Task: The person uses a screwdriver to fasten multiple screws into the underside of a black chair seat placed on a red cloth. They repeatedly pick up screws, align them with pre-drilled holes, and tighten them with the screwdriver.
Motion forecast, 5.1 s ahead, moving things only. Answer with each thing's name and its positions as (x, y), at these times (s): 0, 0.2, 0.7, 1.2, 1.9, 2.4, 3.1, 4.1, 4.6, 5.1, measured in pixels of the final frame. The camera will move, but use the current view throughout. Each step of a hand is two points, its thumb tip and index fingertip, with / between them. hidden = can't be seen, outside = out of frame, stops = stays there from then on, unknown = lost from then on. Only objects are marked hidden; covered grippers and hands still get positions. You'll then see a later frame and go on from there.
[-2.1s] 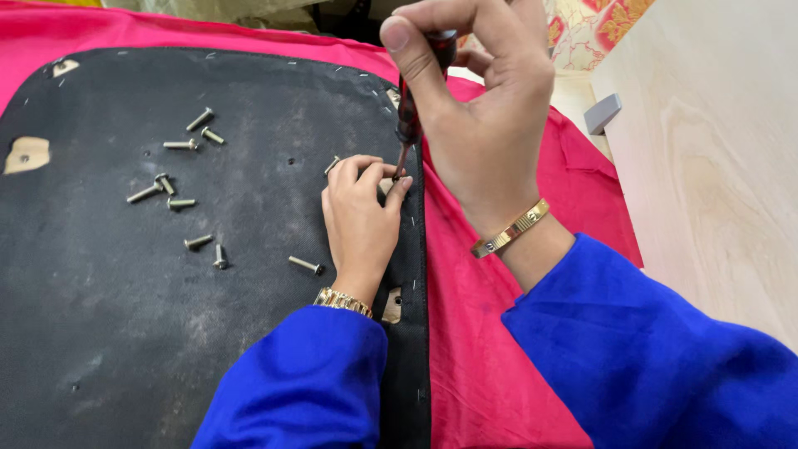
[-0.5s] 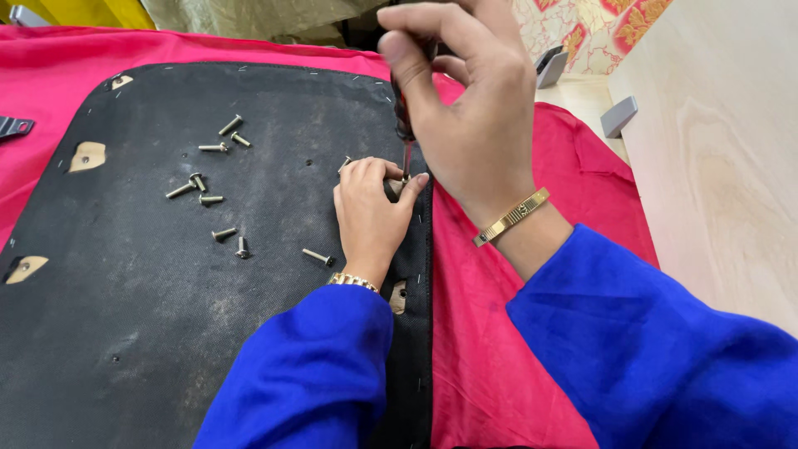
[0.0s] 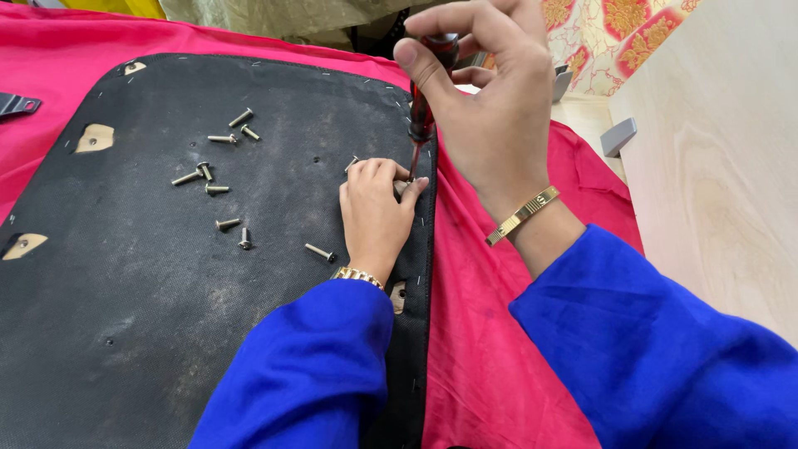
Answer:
red and black screwdriver: (421, 106) (425, 97) (426, 99) (419, 105) (429, 99) (512, 105) (475, 291) (467, 295) (478, 383) (528, 304)
black chair seat: (224, 249) (224, 249) (224, 249) (224, 249) (224, 249) (224, 249) (207, 284) (233, 253) (232, 236) (279, 262)
silver screw: (410, 182) (412, 183) (412, 181) (412, 181) (414, 182) (457, 300) stops
left hand: (426, 181)/(405, 180) (432, 183)/(404, 180) (417, 187)/(409, 180) (416, 189)/(411, 177) (419, 185)/(405, 183) (427, 213)/(406, 165) (42, 269)/outside (13, 215)/outside unknown
right hand: (401, 45)/(414, 24) (426, 40)/(418, 15) (423, 24)/(421, 18) (404, 32)/(409, 23) (422, 28)/(416, 12) (565, 39)/outside (425, 219)/(439, 239) (428, 230)/(442, 243) (437, 295)/(452, 312) (490, 326)/(497, 320)

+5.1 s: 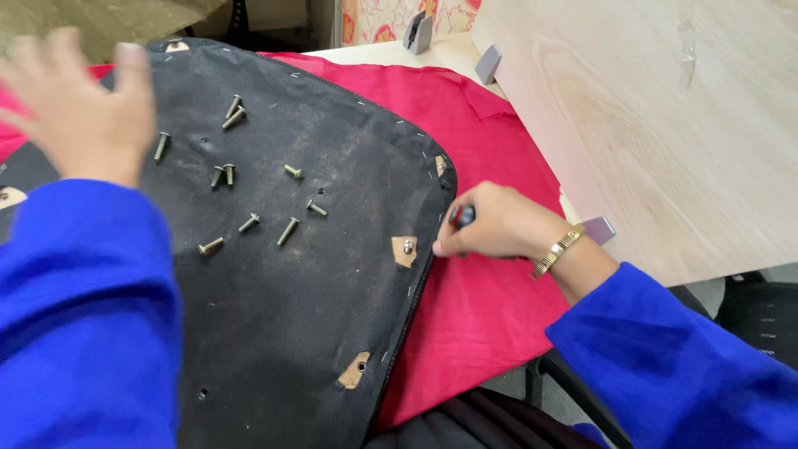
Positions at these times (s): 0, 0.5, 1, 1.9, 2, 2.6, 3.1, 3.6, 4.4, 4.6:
red and black screwdriver: (464, 217) (474, 244) (474, 226) (473, 211) (473, 212) (463, 152) (478, 108) (467, 138) (459, 155) (447, 151)
left hand: (143, 53)/(65, 29) (225, 115)/(211, 82) (188, 125)/(138, 106) (257, 115)/(222, 76) (264, 113)/(228, 64) (261, 153)/(267, 138) (395, 245)/(370, 210) (410, 242)/(399, 232) (419, 243)/(404, 235) (421, 247)/(398, 242)
right hand: (440, 249)/(444, 242) (402, 212)/(404, 206) (402, 190)/(408, 190) (402, 167)/(404, 162) (403, 167)/(404, 162) (474, 82)/(461, 70) (517, 50)/(525, 37) (485, 73)/(497, 49) (429, 112)/(444, 60) (444, 105)/(443, 34)

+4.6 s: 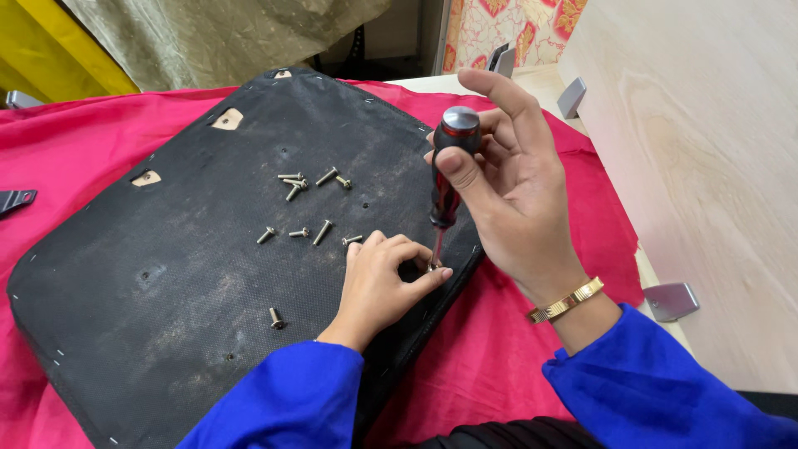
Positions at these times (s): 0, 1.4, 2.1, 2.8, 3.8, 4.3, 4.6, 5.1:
red and black screwdriver: (446, 193) (459, 207) (443, 200) (446, 207) (436, 202) (433, 194) (435, 205) (435, 206)
left hand: (447, 277)/(428, 269) (471, 201)/(462, 133) (466, 190)/(459, 148) (465, 196)/(463, 150) (449, 170)/(446, 136) (444, 175)/(448, 148) (443, 190)/(451, 156) (440, 196)/(446, 151)
right hand: (442, 155)/(455, 97) (446, 138)/(450, 126) (451, 132)/(434, 123) (426, 154)/(430, 139) (415, 115)/(416, 105) (433, 109)/(416, 102) (412, 136)/(413, 125) (414, 138)/(406, 127)

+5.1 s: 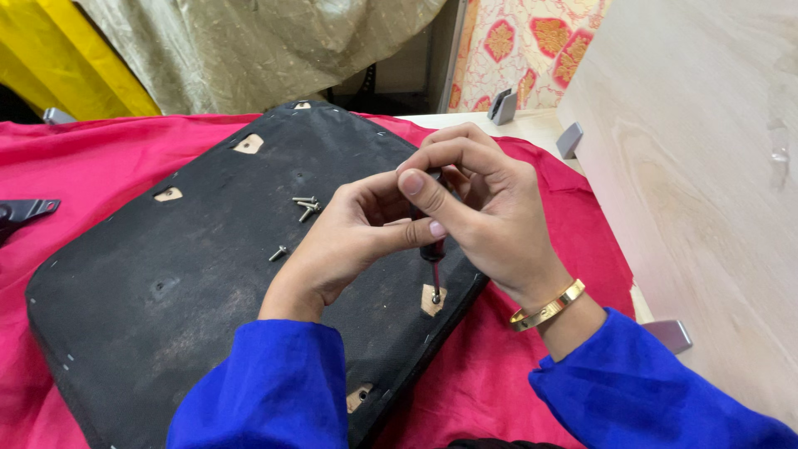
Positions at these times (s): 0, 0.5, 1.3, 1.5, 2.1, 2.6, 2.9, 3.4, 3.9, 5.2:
red and black screwdriver: (431, 237) (437, 244) (453, 232) (450, 233) (449, 236) (448, 235) (445, 227) (449, 235) stops
left hand: (436, 228)/(444, 187) (446, 240)/(442, 200) (462, 239)/(441, 204) (465, 236)/(444, 201) (461, 239)/(454, 205) (457, 237)/(445, 203) (463, 241)/(451, 197) (462, 227)/(460, 188) (463, 227)/(463, 189) (453, 232)/(450, 182)
right hand: (414, 176)/(408, 166) (415, 189)/(409, 181) (472, 168)/(440, 176) (453, 176)/(433, 175) (447, 182)/(430, 180) (444, 183)/(432, 181) (457, 174)/(430, 163) (460, 166)/(434, 164) (455, 179)/(433, 167) (455, 173)/(436, 169)

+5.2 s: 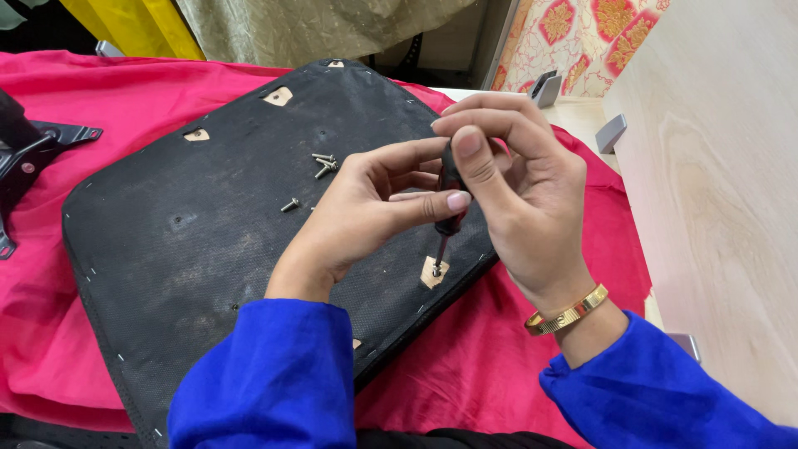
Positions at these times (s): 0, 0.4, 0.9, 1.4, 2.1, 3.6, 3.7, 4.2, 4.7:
left hand: (458, 203)/(464, 154) (451, 199)/(452, 159) (460, 198)/(460, 155) (461, 195)/(465, 158) (461, 192)/(453, 155) (473, 206)/(473, 171) (474, 208)/(477, 172) (476, 215)/(468, 184) (470, 209)/(468, 175)
right hand: (466, 138)/(448, 133) (467, 135)/(441, 131) (473, 126)/(448, 122) (468, 122)/(450, 121) (467, 125)/(451, 112) (471, 139)/(449, 129) (454, 141)/(447, 130) (464, 140)/(446, 132) (463, 134)/(440, 136)

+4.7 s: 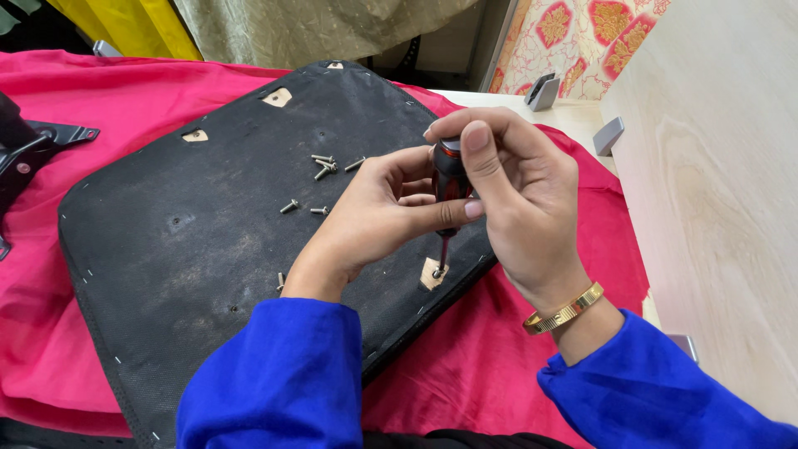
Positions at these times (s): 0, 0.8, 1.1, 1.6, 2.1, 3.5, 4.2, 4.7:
left hand: (473, 210)/(471, 176) (476, 213)/(474, 173) (475, 210)/(475, 177) (477, 213)/(474, 179) (479, 216)/(471, 171) (475, 213)/(456, 183) (470, 218)/(455, 197) (471, 234)/(458, 204)
right hand: (467, 135)/(444, 137) (454, 139)/(448, 137) (476, 123)/(451, 133) (469, 138)/(452, 142) (466, 137)/(467, 137) (452, 136)/(450, 123) (435, 145)/(443, 132) (417, 162)/(439, 141)

